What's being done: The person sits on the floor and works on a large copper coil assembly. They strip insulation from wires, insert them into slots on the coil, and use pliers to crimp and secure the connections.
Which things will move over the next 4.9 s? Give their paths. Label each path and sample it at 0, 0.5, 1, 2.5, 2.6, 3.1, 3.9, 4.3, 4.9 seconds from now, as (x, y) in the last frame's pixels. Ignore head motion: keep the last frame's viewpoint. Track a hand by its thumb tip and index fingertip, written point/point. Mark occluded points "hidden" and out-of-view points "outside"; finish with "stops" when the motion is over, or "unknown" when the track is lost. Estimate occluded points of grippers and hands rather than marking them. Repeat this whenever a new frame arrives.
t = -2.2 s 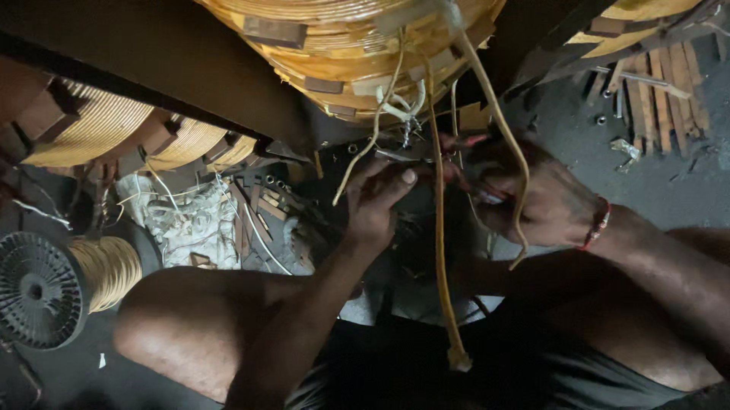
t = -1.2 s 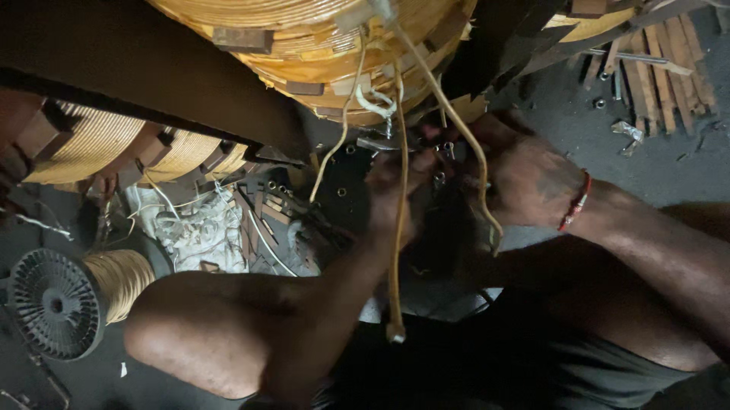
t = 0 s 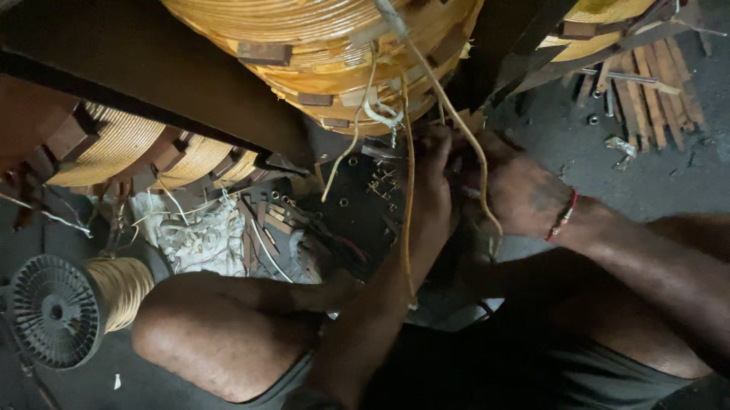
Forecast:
medium paper-wrapped lead wire: (409, 194) (409, 194) hidden (399, 144) (400, 153) (405, 161) stops
short thin paper-wrapped lead wire: (356, 131) (356, 131) (356, 131) (356, 131) (356, 131) (356, 131) (352, 121) (361, 111) (361, 114)
left hand: (442, 132)/(447, 132) (445, 131)/(447, 128) (434, 116)/(431, 124) (396, 140)/(379, 100) (401, 138)/(382, 95) (356, 158)/(366, 118) (367, 123)/(371, 128) (378, 92)/(380, 94) (338, 111)/(358, 117)
right hand: (474, 203)/(468, 184) (472, 197)/(466, 148) (465, 187)/(455, 137) (426, 145)/(424, 118) (422, 140)/(421, 113) (389, 107)/(400, 96) (419, 129)/(396, 95) (414, 122)/(397, 94) (418, 102)/(395, 105)

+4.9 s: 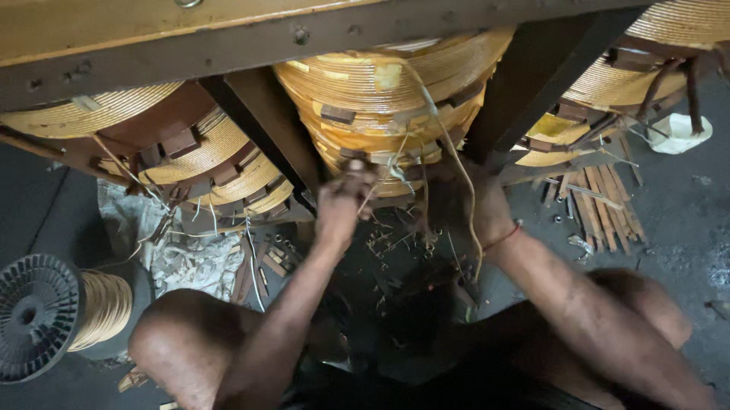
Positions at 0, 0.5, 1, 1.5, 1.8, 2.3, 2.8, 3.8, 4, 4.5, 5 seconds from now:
long thick paper-wrapped lead wire: (454, 154) (454, 154) (454, 154) (514, 167) (543, 125) (578, 195) hidden hidden hidden hidden (505, 253)
medium paper-wrapped lead wire: (425, 188) (425, 188) (425, 184) (433, 197) (439, 218) (367, 227) (367, 227) (367, 227) (367, 227) (367, 227) (400, 202)
short thin paper-wrapped lead wire: (384, 177) (389, 169) (415, 158) (406, 175) (399, 187) (381, 221) hidden hidden hidden hidden hidden
left hand: (361, 175)/(375, 182) (359, 180)/(391, 196) (422, 188)/(437, 190) (427, 133)/(435, 136) (432, 131)/(441, 130) (400, 349)/(389, 298) unknown
right hand: (426, 176)/(408, 177) (424, 233)/(413, 218) (498, 216)/(474, 216) (557, 195)/(535, 223) outside/(658, 219) (617, 226)/(628, 184) (500, 309)/(504, 285) (349, 157)/(351, 145) (363, 226)/(362, 214) (379, 306)/(377, 292) (457, 233)/(455, 233)

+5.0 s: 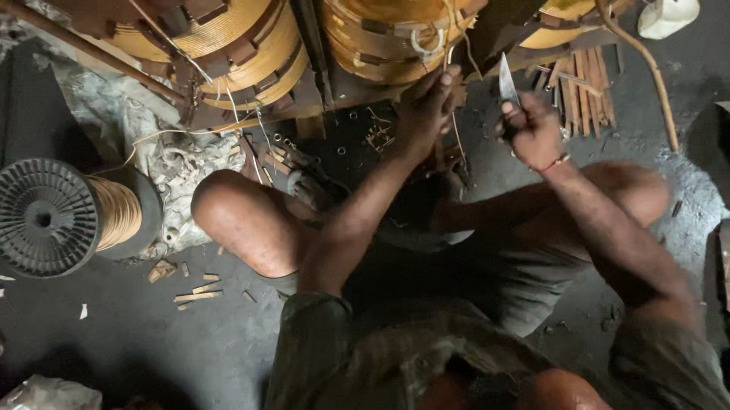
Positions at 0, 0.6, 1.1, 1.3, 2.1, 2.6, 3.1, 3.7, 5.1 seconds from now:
small pointed knife: (509, 91) (474, 48) (473, 90) (472, 105) (470, 160) (531, 93) (478, 86) hidden (514, 94)
medium paper-wrapped lead wire: (451, 63) (450, 84) (444, 86) (452, 91) (449, 98) (450, 116) (443, 110) (445, 88) (454, 109)
left hand: (450, 73)/(464, 68) (448, 112)/(464, 111) (436, 132)/(455, 130) (440, 140)/(457, 137) (452, 175)/(461, 180) (420, 185)/(417, 161) (433, 87)/(448, 79) (439, 132)/(448, 142) (440, 62)/(445, 54)
right hand: (491, 110)/(488, 111) (487, 75)/(492, 56) (488, 128)/(495, 119) (493, 102)/(502, 95) (502, 172)/(524, 174) (541, 125)/(526, 109) (503, 89)/(500, 76) (504, 137)/(494, 125) (521, 113)/(522, 105)

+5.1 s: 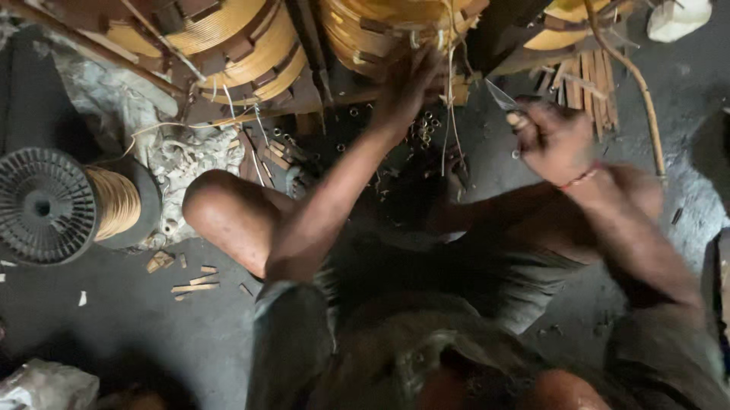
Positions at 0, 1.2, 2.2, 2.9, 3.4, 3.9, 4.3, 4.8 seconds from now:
small pointed knife: (504, 100) (467, 117) (488, 40) (488, 43) (477, 105) (467, 161) (496, 102) (495, 99)
short thin paper-wrapped lead wire: hidden (471, 46) (471, 46) (471, 46) (471, 46) (471, 46) (469, 48) (463, 19)
left hand: (434, 66)/(440, 57) (470, 42)/(479, 50) (464, 34)/(478, 11) (462, 35)/(466, 22) (463, 56)/(471, 47) (432, 229)/(432, 229) (448, 30)/(457, 38) (424, 31)/(431, 46)
right hand: (510, 119)/(512, 111) (455, 140)/(461, 143) (510, 58)/(510, 43) (507, 60)/(513, 43) (504, 69)/(514, 53) (485, 154)/(467, 153) (498, 119)/(498, 129) (496, 117)/(489, 126)

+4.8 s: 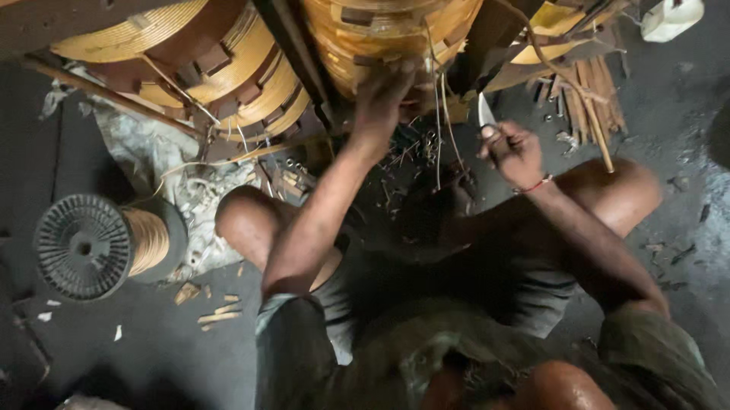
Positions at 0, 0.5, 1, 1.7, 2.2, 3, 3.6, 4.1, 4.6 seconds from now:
small pointed knife: (487, 116) (490, 112) (492, 54) (460, 36) hidden hidden (464, 49) (467, 76) (469, 95)
short thin paper-wrapped lead wire: (429, 57) (428, 48) (438, 46) (439, 65) (439, 60) (443, 78) (429, 57) (428, 58) hidden
left hand: (409, 65)/(418, 76) (420, 52)/(435, 55) (446, 71)/(450, 72) (441, 69)/(455, 80) (447, 81)/(459, 93) (456, 126)/(464, 134) (408, 69)/(413, 60) (441, 185)/(437, 176) (409, 43)/(417, 41)
right hand: (490, 133)/(485, 141) (487, 125)/(489, 142) (490, 68)/(501, 73) (493, 56)/(494, 40) (489, 65)/(497, 56) (502, 114)/(486, 100) (484, 69)/(486, 57) (486, 147)/(470, 134) (461, 115)/(463, 118)

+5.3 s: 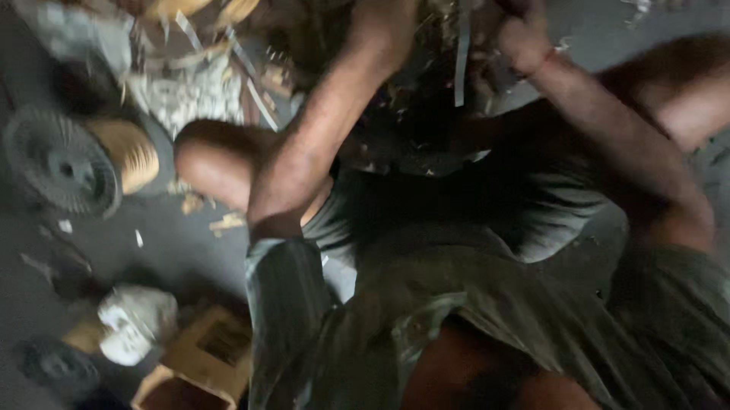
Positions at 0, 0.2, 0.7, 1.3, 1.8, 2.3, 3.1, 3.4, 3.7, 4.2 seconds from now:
small pointed knife: (433, 61) (419, 84) (393, 126) hidden hidden hidden hidden hidden hidden hidden
bunch of white wire sleeves: (260, 105) (260, 105) (260, 105) (260, 105) (288, 170) (273, 142) (337, 188) (364, 201) (357, 194) (367, 203)
left hand: outside/(418, 1) (376, 53)/(389, 48) (131, 214)/(120, 204) (264, 138)/(265, 140) (277, 114)/(285, 126) (257, 75)/(237, 75) (349, 183)/(361, 174) (401, 130)/(407, 122) (379, 122)/(384, 116) (406, 127)/(414, 128)
right hand: (463, 29)/(463, 17) (443, 93)/(445, 76) (401, 137)/(402, 124) (422, 140)/(424, 128) (428, 138)/(429, 127) (427, 132)/(428, 121) (408, 125)/(406, 115) (406, 128)/(403, 119) (409, 131)/(405, 123) (422, 96)/(417, 91)

